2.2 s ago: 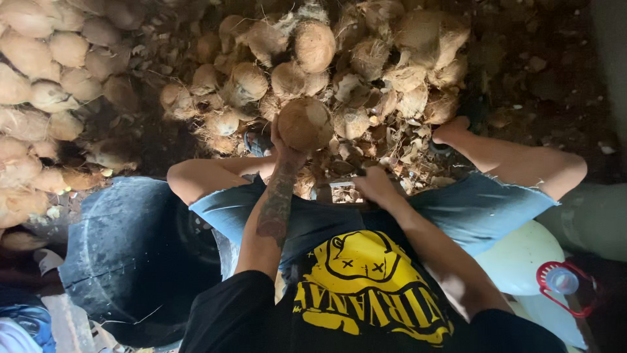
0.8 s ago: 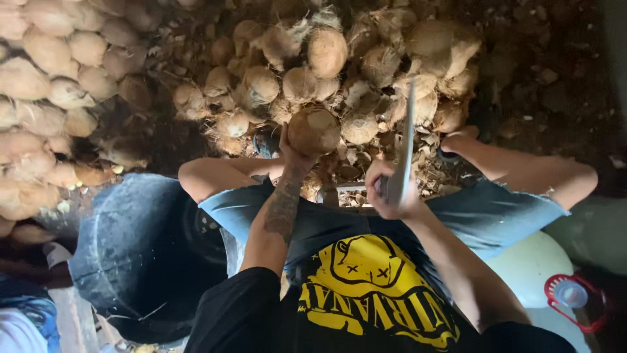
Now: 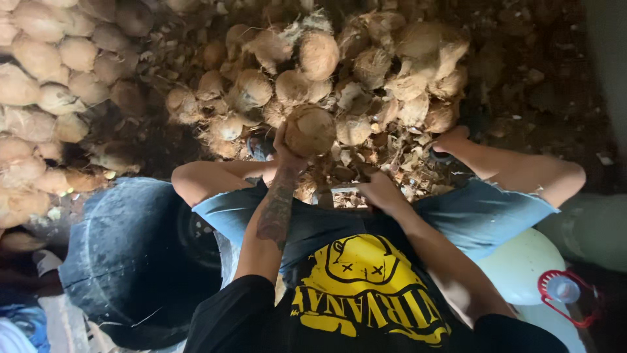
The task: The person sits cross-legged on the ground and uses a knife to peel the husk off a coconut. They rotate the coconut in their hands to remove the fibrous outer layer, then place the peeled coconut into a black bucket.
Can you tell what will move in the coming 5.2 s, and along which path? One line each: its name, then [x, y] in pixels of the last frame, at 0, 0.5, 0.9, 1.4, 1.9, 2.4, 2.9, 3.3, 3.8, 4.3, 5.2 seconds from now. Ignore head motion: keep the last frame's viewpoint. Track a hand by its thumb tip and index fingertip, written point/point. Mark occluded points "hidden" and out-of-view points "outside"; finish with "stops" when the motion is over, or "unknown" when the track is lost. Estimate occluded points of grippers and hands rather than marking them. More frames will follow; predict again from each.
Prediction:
curved machete knife: [353, 169] [350, 163] [354, 172] [395, 182] [408, 165] [401, 166] [376, 175] [354, 168] [347, 155] [354, 150] [357, 164]
right hand: [354, 196]/[369, 203] [359, 203]/[367, 208] [357, 202]/[359, 204] [357, 196]/[359, 198] [363, 193]/[364, 198] [367, 196]/[367, 197] [357, 195]/[360, 201] [359, 199]/[363, 208] [360, 200]/[369, 205] [361, 192]/[373, 201] [366, 192]/[368, 188]

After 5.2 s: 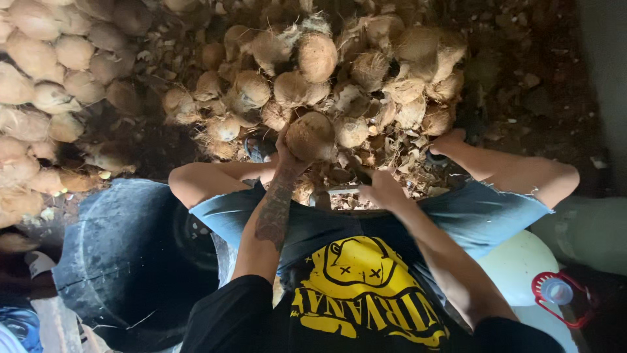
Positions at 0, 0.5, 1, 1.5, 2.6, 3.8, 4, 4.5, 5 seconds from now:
curved machete knife: [355, 167] [346, 167] [349, 166] [345, 168] [362, 172] [359, 156] [371, 189] [385, 154] [354, 139]
left hand: [288, 127]/[308, 124] [284, 125]/[301, 121] [282, 127]/[303, 121] [285, 128]/[308, 125] [282, 119]/[306, 116] [298, 118]/[304, 122] [294, 119]/[308, 121] [290, 127]/[308, 123] [285, 127]/[301, 118]
right hand: [363, 196]/[365, 192] [358, 202]/[362, 202] [358, 199]/[366, 205] [355, 201]/[366, 208] [366, 197]/[372, 201] [355, 230]/[361, 234] [355, 211]/[358, 212] [357, 197]/[363, 204] [356, 185]/[355, 186]

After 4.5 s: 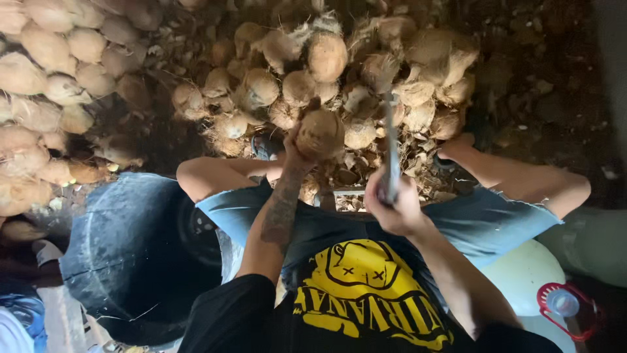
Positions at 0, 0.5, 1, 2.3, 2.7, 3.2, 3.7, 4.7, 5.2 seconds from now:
curved machete knife: [392, 152] [359, 136] [354, 139] [356, 157] [363, 150] [354, 153] [356, 156] [382, 165] [359, 149]
left hand: [294, 121]/[313, 117] [290, 121]/[306, 113] [290, 122]/[308, 116] [286, 121]/[310, 114] [279, 117]/[305, 109] [288, 115]/[309, 115] [288, 118]/[309, 116] [288, 122]/[305, 121] [287, 118]/[301, 111]
right hand: [362, 195]/[368, 202] [360, 182]/[359, 183] [362, 190]/[360, 183] [354, 203]/[358, 210] [367, 186]/[366, 184] [367, 194]/[363, 184] [364, 190]/[363, 182] [394, 178]/[382, 175] [352, 199]/[355, 213]

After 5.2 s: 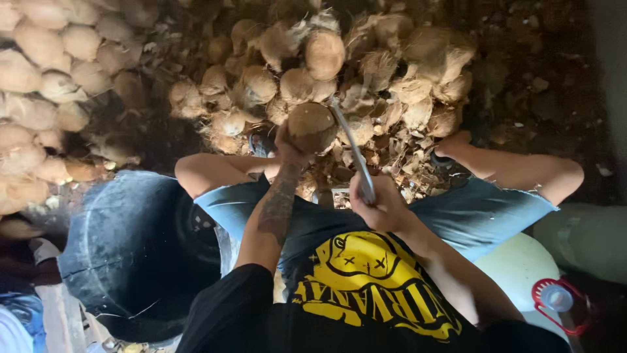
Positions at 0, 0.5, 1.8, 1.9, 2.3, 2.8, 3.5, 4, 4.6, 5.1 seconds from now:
curved machete knife: [356, 154] [360, 138] [336, 149] [349, 172] [333, 156] [376, 180] [402, 182] [388, 156] [383, 151] [366, 133]
left hand: [284, 124]/[299, 117] [285, 122]/[304, 118] [281, 120]/[308, 114] [283, 122]/[308, 116] [282, 122]/[303, 118] [289, 124]/[311, 122] [294, 121]/[315, 121] [288, 117]/[308, 114] [294, 121]/[312, 117] [268, 125]/[298, 113]
right hand: [349, 203]/[353, 217] [361, 191]/[363, 193] [360, 195]/[361, 195] [361, 200]/[359, 200] [356, 201]/[356, 195] [357, 194]/[359, 194] [361, 197]/[367, 190] [362, 184]/[368, 185] [361, 188]/[361, 192] [366, 185]/[367, 190]

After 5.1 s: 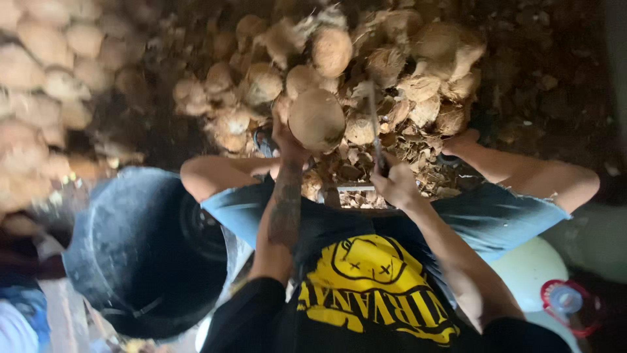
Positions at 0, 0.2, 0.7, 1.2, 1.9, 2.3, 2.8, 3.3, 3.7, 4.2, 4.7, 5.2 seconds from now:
round brown coconut: [316, 120] [318, 126] [324, 129] [327, 133] [324, 140] [324, 132] [320, 129] [319, 129] [316, 131] [320, 132] [318, 132] [315, 127]
curved machete knife: [375, 129] [389, 148] [368, 146] [381, 159] [339, 160] [360, 176] [379, 168] [347, 156] [343, 158] [377, 185] [376, 145] [364, 131]
left hand: [275, 120]/[305, 108] [290, 118]/[308, 113] [306, 108]/[309, 105] [313, 112]/[316, 106] [308, 124]/[318, 123] [301, 119]/[314, 119] [295, 120]/[315, 120] [293, 119]/[316, 113] [290, 120]/[311, 116] [292, 118]/[316, 114] [293, 120]/[311, 119] [280, 118]/[306, 109]
right hand: [374, 183]/[375, 187] [365, 186]/[366, 187] [363, 199]/[365, 183] [376, 183]/[373, 176] [368, 199]/[368, 186] [357, 207]/[364, 190] [363, 186]/[363, 183] [363, 201]/[368, 189] [366, 200]/[369, 196] [363, 184]/[365, 176] [365, 182]/[367, 191] [368, 183]/[371, 184]

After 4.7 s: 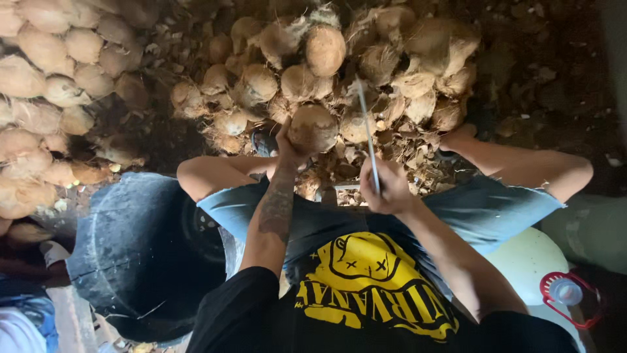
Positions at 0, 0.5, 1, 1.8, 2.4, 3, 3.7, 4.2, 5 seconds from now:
curved machete knife: [369, 140] [358, 127] [367, 141] [375, 171] [365, 172] [373, 175] [370, 159] [342, 137] [347, 140]
left hand: [287, 118]/[306, 117] [275, 117]/[300, 107] [277, 119]/[295, 114] [287, 121]/[305, 117] [290, 118]/[304, 119] [294, 115]/[312, 113] [287, 117]/[305, 112] [293, 114]/[308, 117] [289, 120]/[308, 113]
right hand: [360, 178]/[362, 187] [364, 179]/[367, 180] [368, 186]/[370, 187] [355, 184]/[358, 188] [355, 183]/[356, 170] [361, 186]/[363, 185] [361, 182]/[368, 181] [358, 181]/[361, 176] [366, 191]/[370, 196]

